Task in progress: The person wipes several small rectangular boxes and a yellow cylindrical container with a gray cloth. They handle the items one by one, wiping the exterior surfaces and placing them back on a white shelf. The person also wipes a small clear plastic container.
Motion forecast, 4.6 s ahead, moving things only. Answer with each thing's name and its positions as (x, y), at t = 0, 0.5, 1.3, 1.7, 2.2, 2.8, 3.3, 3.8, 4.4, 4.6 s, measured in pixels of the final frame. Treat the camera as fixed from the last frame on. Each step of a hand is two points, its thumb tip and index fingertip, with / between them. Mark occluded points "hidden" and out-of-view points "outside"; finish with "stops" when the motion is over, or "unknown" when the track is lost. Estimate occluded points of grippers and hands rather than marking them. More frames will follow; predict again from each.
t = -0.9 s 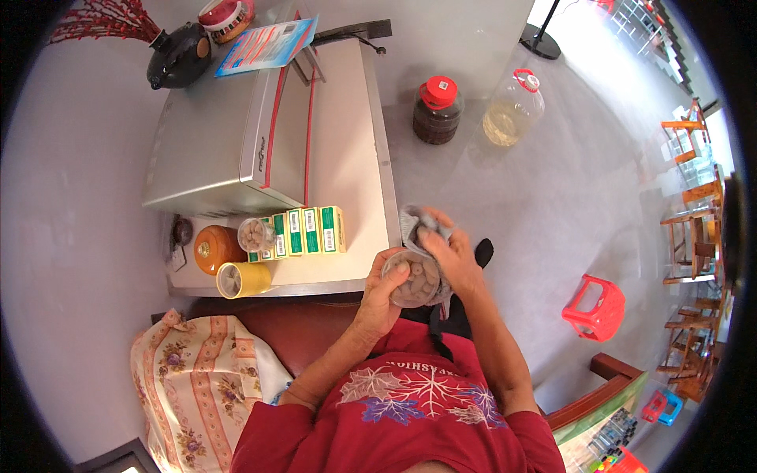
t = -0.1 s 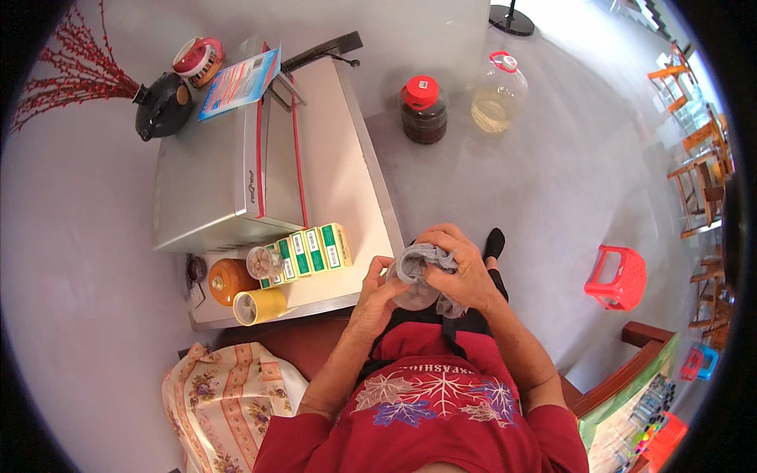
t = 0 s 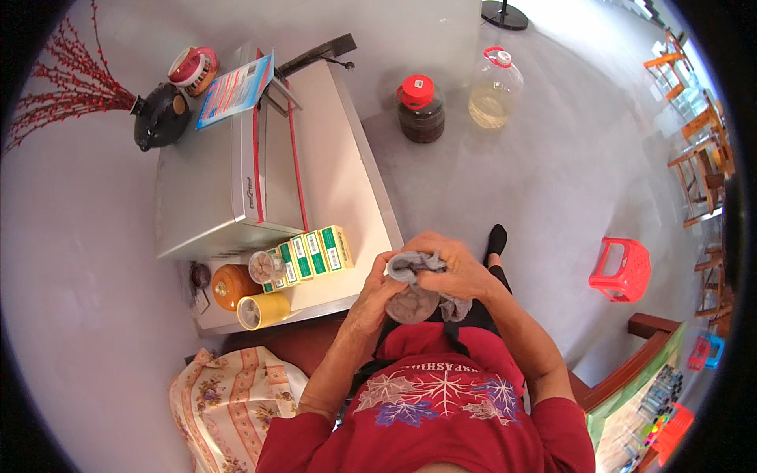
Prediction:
clear plastic jar of brown pieces: (410, 293) (381, 257) (387, 261) (367, 247) (397, 269) (384, 257) (401, 278) (408, 275) (404, 254) (408, 262)
gray cloth: (428, 272) (387, 270) (408, 237) (399, 270) (421, 248) (407, 278) (400, 237) (425, 260) (415, 312) (428, 301)
left hand: (402, 273)/(403, 256) (358, 258)/(381, 248) (348, 253)/(376, 236) (335, 245)/(364, 228) (379, 259)/(386, 244) (351, 248)/(374, 239) (399, 266)/(396, 252) (415, 281)/(394, 259) (419, 269)/(385, 235) (425, 281)/(396, 241)
right hand: (418, 274)/(405, 253) (397, 285)/(389, 261) (410, 214)/(394, 217) (395, 265)/(387, 256) (417, 229)/(407, 224) (408, 248)/(385, 254) (414, 241)/(412, 222) (429, 240)/(414, 243) (425, 262)/(402, 268) (440, 257)/(420, 258)

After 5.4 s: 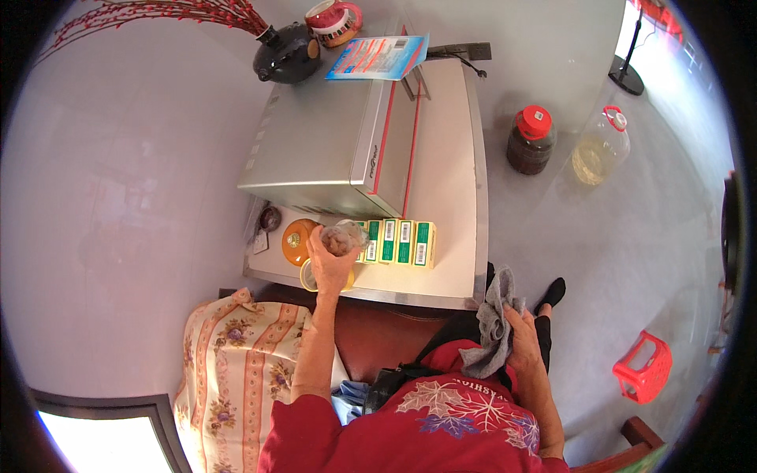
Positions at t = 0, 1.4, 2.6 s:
gray cloth: (492, 325) (492, 324) (547, 255)
blue and orange printed packet: (378, 58) (378, 58) (521, 207)
left hand: (356, 248)/(323, 227) (394, 133)/(373, 95) (488, 188)/(492, 183)
right hand: (506, 305)/(497, 301) (505, 307)/(496, 302) (548, 267)/(566, 241)

